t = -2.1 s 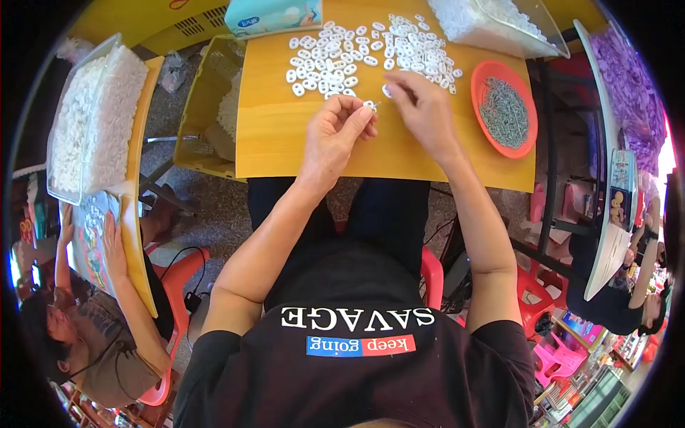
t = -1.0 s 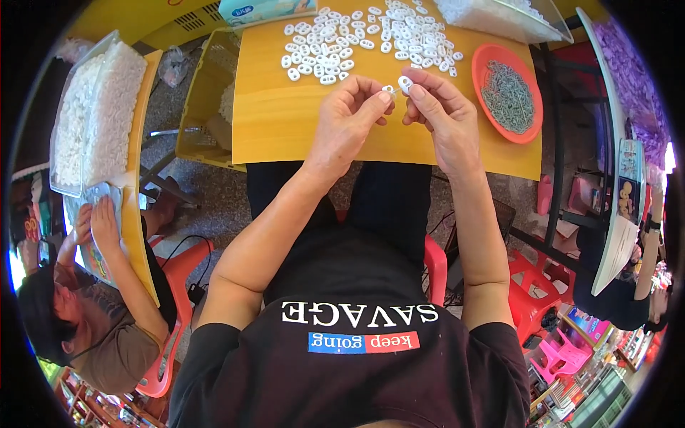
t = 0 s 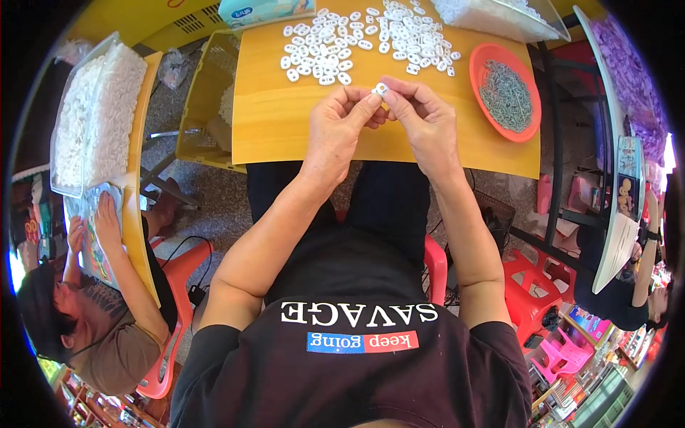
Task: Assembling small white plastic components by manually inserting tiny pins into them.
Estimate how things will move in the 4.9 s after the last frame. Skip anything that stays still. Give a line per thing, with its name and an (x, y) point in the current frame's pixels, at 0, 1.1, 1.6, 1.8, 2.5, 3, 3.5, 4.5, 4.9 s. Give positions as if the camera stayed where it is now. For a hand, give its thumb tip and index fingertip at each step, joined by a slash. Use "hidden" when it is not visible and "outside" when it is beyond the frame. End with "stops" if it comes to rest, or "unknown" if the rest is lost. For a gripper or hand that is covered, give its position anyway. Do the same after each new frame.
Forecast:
white oval plastic piece with pin: (377, 93) (372, 87) (367, 100) (361, 100) (353, 102) (333, 98) hidden hidden hidden
white oval plastic cover: (382, 89) (377, 81) (371, 95) (363, 97) (354, 100) (334, 96) hidden hidden hidden
left hand: (377, 96)/(377, 100) (365, 89)/(369, 89) (364, 101)/(381, 81) (357, 106)/(385, 87) (349, 111)/(378, 101) (324, 95)/(348, 82) (214, 79)/(195, 61) (375, 91)/(383, 81) (377, 94)/(384, 85)
right hand: (390, 94)/(386, 82) (386, 87)/(381, 73) (386, 98)/(383, 63) (380, 100)/(385, 58) (372, 109)/(385, 57) (365, 114)/(365, 73) (433, 94)/(431, 84) (408, 68)/(410, 63) (407, 65)/(410, 63)

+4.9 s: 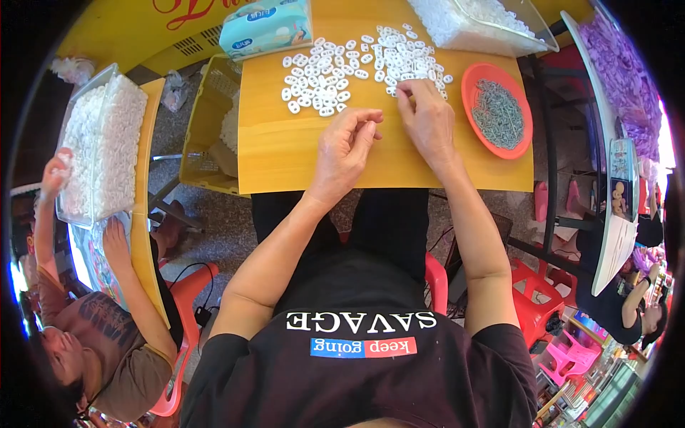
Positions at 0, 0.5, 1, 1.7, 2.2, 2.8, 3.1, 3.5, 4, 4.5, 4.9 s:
white oval plastic piece: hidden hidden (403, 92) (368, 121) stops
left hand: (372, 125)/(378, 116) (373, 126)/(381, 117) (372, 126)/(378, 115) (363, 127)/(366, 121) (358, 124)/(361, 119) (362, 126)/(365, 122) (362, 125)/(366, 121) (358, 120)/(359, 115) (361, 122)/(362, 117) stops
right hand: (400, 92)/(403, 89) (395, 94)/(400, 91) (408, 93)/(408, 91) (383, 124)/(385, 110) (500, 91)/(500, 89) (480, 93)/(481, 89) (493, 89)/(489, 89) (482, 94)/(470, 82) (502, 95)/(498, 87) (486, 96)/(485, 91) (474, 94)/(477, 93)

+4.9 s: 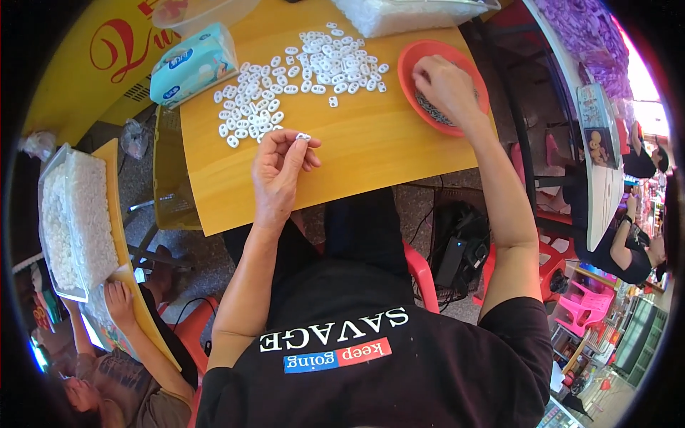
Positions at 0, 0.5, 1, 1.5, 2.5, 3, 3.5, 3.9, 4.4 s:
white oval plastic cover: (318, 89) (318, 89) (318, 89) (318, 89) (318, 89) (318, 89) (318, 89) (309, 99) (315, 104)
tiny metal pin: hidden hidden (319, 131) (317, 131) (317, 130) (309, 134) (311, 125) stops
right hand: (419, 76)/(422, 73) (390, 84)/(383, 80) (321, 118)/(318, 123) (319, 120)/(317, 122) (322, 123)/(322, 121) (313, 130)/(320, 131) (330, 84)/(325, 78) (317, 101)/(315, 95) (319, 103)/(316, 94)

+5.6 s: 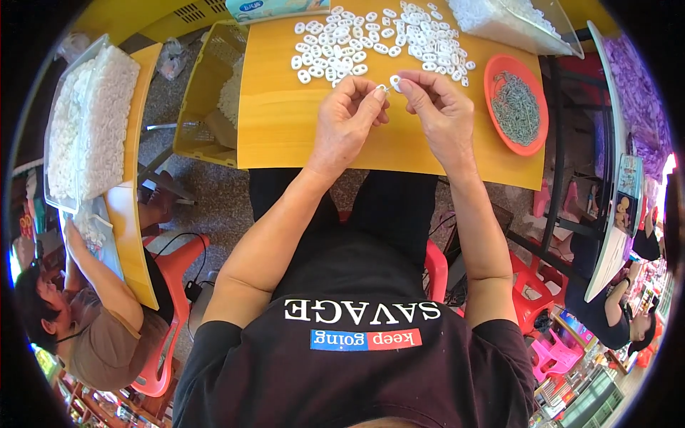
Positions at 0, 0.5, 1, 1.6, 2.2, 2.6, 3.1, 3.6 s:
white oval plastic piece: (382, 89) (385, 88) (391, 90) (347, 136) (209, 78) hidden hidden hidden
white oval plastic cover: (395, 82) (389, 84) (396, 89) (352, 137) (209, 77) hidden hidden hidden
white oval plastic piece: (418, 75) (418, 75) (418, 75) (418, 75) (418, 75) (410, 82) (398, 92) (406, 101)
left hand: (380, 92)/(381, 95) (382, 92)/(383, 96) (382, 92)/(386, 94) (351, 143)/(382, 136) (225, 84)/(211, 64) (314, 89)/(308, 62) (396, 100)/(398, 88) (402, 102)/(405, 95)
right hand: (403, 84)/(402, 76) (396, 90)/(396, 83) (402, 90)/(400, 77) (367, 138)/(374, 86) (423, 86)/(424, 79) (418, 75)/(420, 72) (412, 95)/(408, 90) (475, 103)/(471, 96)

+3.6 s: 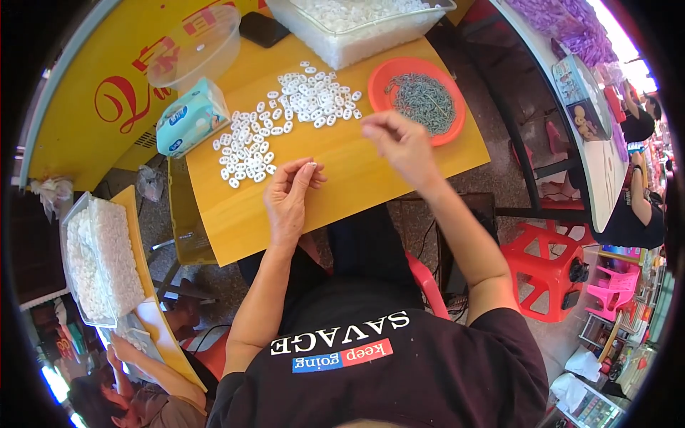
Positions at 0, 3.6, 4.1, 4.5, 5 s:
right hand: (367, 130)/(363, 125) (410, 81)/(403, 78) (406, 82)/(406, 79) (400, 86)/(403, 84) (401, 83)/(397, 81)

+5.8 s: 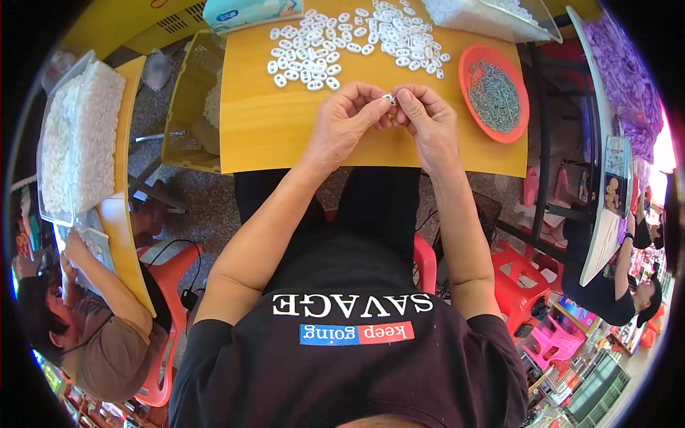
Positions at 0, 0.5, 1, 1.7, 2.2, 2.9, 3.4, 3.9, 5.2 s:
white oval plastic piece: (389, 98) (387, 94) (390, 94) (388, 94) (374, 96) (371, 85) (371, 86) hidden (373, 89)
white oval plastic cover: hidden hidden hidden hidden hidden (389, 77) (387, 79) (387, 82) (375, 87)
tiny metal pin: (394, 98) (395, 97) (396, 95) (387, 95) (381, 95) (378, 85) (378, 87) hidden hidden
left hand: (385, 101)/(386, 98) (387, 97)/(385, 98) (389, 97)/(388, 97) (387, 98)/(385, 99) (372, 98)/(372, 96) (369, 87)/(369, 87) (372, 88)/(372, 90) unknown
right hand: (404, 94)/(395, 92) (398, 95)/(394, 95) (404, 96)/(408, 94) (396, 97)/(396, 98) (358, 44)/(361, 40) (399, 75)/(393, 71) (395, 77)/(389, 73) (393, 78)/(390, 74) (381, 89)/(381, 85)

